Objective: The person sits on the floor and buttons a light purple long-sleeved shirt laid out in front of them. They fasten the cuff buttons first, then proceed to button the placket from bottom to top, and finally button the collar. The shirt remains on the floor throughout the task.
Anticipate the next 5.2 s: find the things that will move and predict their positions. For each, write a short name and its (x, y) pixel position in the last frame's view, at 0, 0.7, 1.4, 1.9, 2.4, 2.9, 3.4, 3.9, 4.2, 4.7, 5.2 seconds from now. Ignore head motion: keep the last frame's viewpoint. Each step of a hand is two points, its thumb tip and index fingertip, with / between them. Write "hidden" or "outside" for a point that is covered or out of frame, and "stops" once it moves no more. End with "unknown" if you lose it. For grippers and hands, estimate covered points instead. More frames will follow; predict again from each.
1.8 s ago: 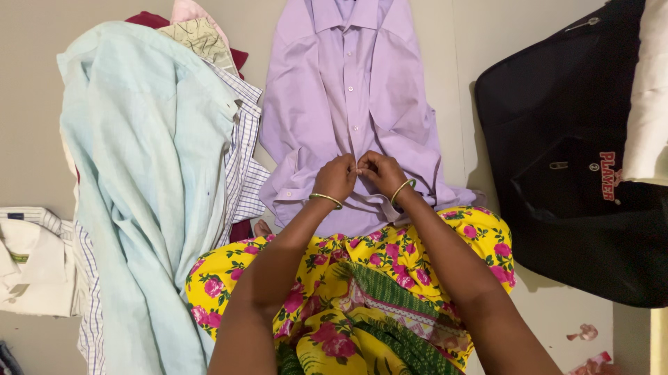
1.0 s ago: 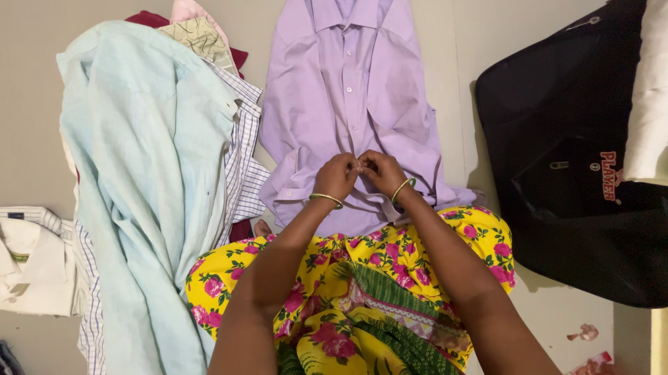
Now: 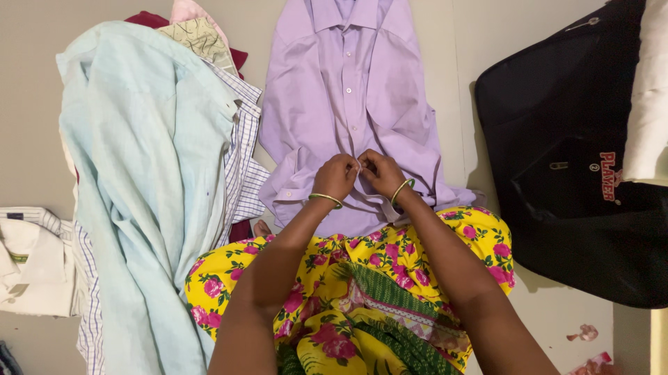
light purple long-sleeved shirt: (353, 125) (352, 125) (352, 125) (353, 124) (354, 122) (356, 122) (353, 125) (355, 132) (358, 132) (353, 134) (354, 140)
left hand: (356, 169)/(354, 167) (357, 173)/(354, 165) (356, 166)/(350, 163) (337, 161)/(343, 160) (336, 176)/(335, 160) (321, 172)/(326, 153) (316, 178)/(317, 172) (303, 153)/(297, 143) (346, 184)/(353, 164) (349, 206)/(346, 199) (346, 179)/(348, 173)
right hand: (362, 172)/(361, 163) (359, 162)/(361, 151) (358, 163)/(358, 160) (360, 171)/(363, 167) (377, 164)/(379, 161) (390, 168)/(388, 159) (409, 157)/(414, 147) (427, 151)/(441, 132) (376, 170)/(372, 152) (355, 206)/(350, 196) (366, 176)/(363, 169)

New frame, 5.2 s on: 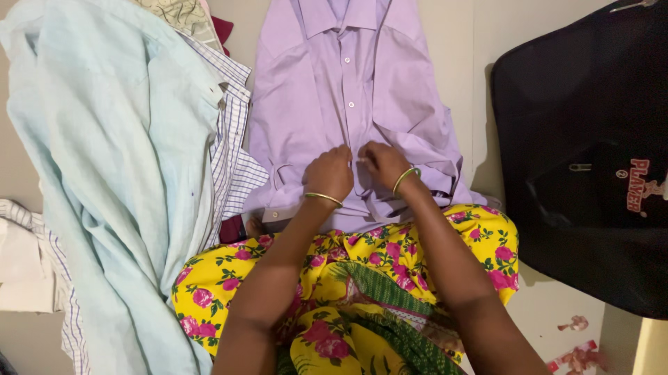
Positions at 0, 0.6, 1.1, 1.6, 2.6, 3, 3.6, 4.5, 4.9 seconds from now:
left hand: (345, 166)/(346, 159) (350, 163)/(352, 155) (353, 163)/(350, 150) (350, 160)/(345, 152) (351, 157)/(346, 157) (352, 157)/(347, 158) (353, 158)/(348, 156) (357, 154)/(350, 154) (355, 152)/(351, 151)

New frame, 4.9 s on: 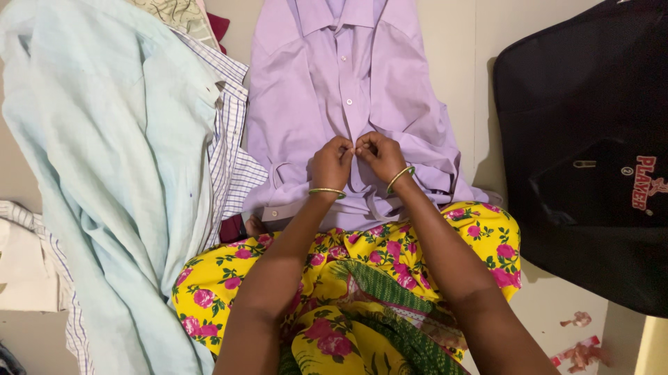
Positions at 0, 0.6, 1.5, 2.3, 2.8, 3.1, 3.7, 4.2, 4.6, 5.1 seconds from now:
left hand: (353, 149)/(349, 148) (351, 152)/(349, 148) (311, 132)/(311, 121) (320, 124)/(323, 101) (314, 154)/(322, 132) (321, 179)/(322, 153) (347, 156)/(345, 141) (348, 150)/(345, 140) (342, 140)/(339, 137) (339, 140)/(334, 142)
right hand: (358, 150)/(360, 146) (355, 150)/(358, 147) (386, 128)/(391, 126) (375, 120)/(368, 100) (385, 155)/(380, 132) (381, 171)/(375, 152) (375, 161)/(365, 149) (370, 164)/(361, 150) (363, 170)/(352, 154) (358, 178)/(345, 166)

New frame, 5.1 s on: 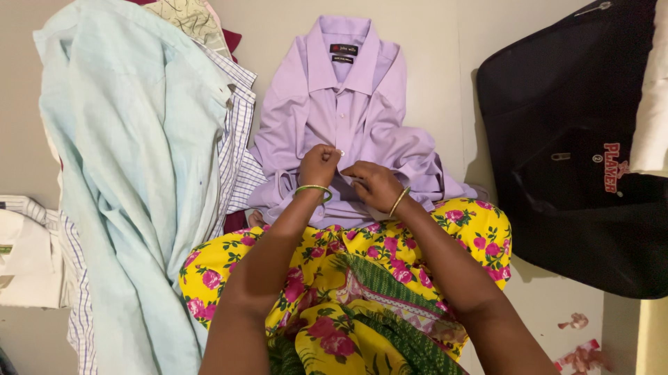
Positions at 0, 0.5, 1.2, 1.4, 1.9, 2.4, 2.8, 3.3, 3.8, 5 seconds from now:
left hand: (338, 152)/(334, 154) (348, 153)/(344, 154) (356, 163)/(347, 162) (358, 163)/(345, 162) (354, 163)/(345, 160) (356, 162)/(345, 159) (356, 162)/(347, 159) (356, 159)/(350, 159) (357, 159)/(349, 157) (357, 159)/(350, 153)
right hand: (356, 185)/(344, 173) (357, 161)/(356, 154) (357, 164)/(360, 160) (359, 165)/(360, 161) (359, 165)/(358, 163) (360, 164)/(358, 161) (358, 162)/(358, 159) (359, 160)/(360, 161) (358, 159)/(361, 161) (360, 158)/(361, 155)

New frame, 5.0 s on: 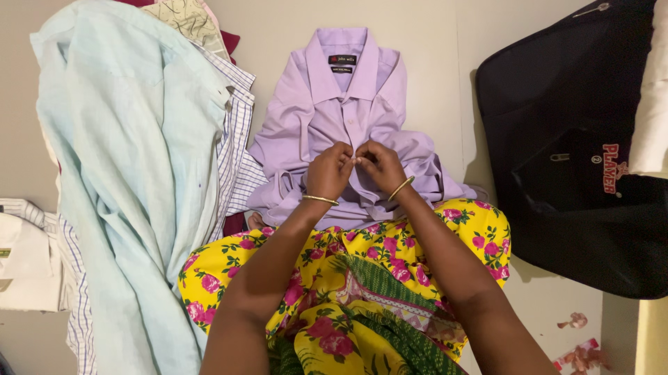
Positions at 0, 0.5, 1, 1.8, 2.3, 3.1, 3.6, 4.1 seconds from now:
left hand: (356, 160)/(349, 154) (356, 160)/(350, 153) (356, 160)/(349, 153) (352, 160)/(346, 156) (329, 147)/(323, 143) (303, 149)/(307, 140) (334, 152)/(330, 145) (344, 153)/(335, 156)
right hand: (359, 159)/(360, 156) (357, 159)/(361, 155) (358, 158)/(362, 151) (355, 161)/(355, 153) (367, 154)/(368, 148) (384, 157)/(385, 153) (368, 178)/(369, 174) (365, 180)/(364, 177)

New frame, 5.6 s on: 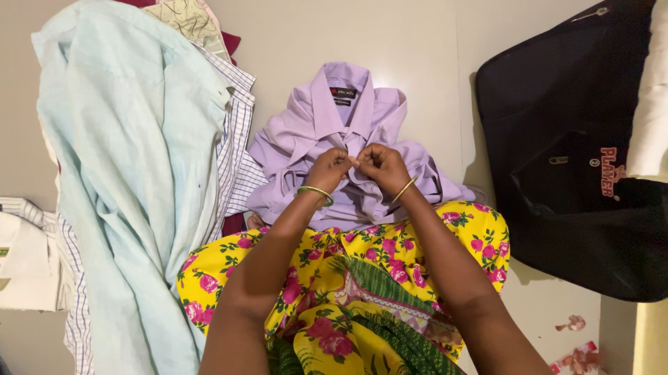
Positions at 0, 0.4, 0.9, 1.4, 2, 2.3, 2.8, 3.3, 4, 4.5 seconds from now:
left hand: (353, 160)/(351, 161) (355, 160)/(354, 163) (355, 155)/(349, 160) (356, 160)/(353, 161) (358, 160)/(348, 159) (351, 158)/(350, 152) (352, 159)/(349, 151) (334, 150)/(335, 142) (307, 137)/(306, 132) (338, 149)/(337, 137)
right hand: (356, 163)/(360, 161) (362, 161)/(363, 161) (365, 156)/(366, 157) (362, 159)/(363, 158) (361, 158)/(361, 158) (361, 158)/(360, 155) (359, 157)/(357, 155) (364, 153)/(368, 151) (373, 149)/(377, 147) (358, 175)/(361, 172)

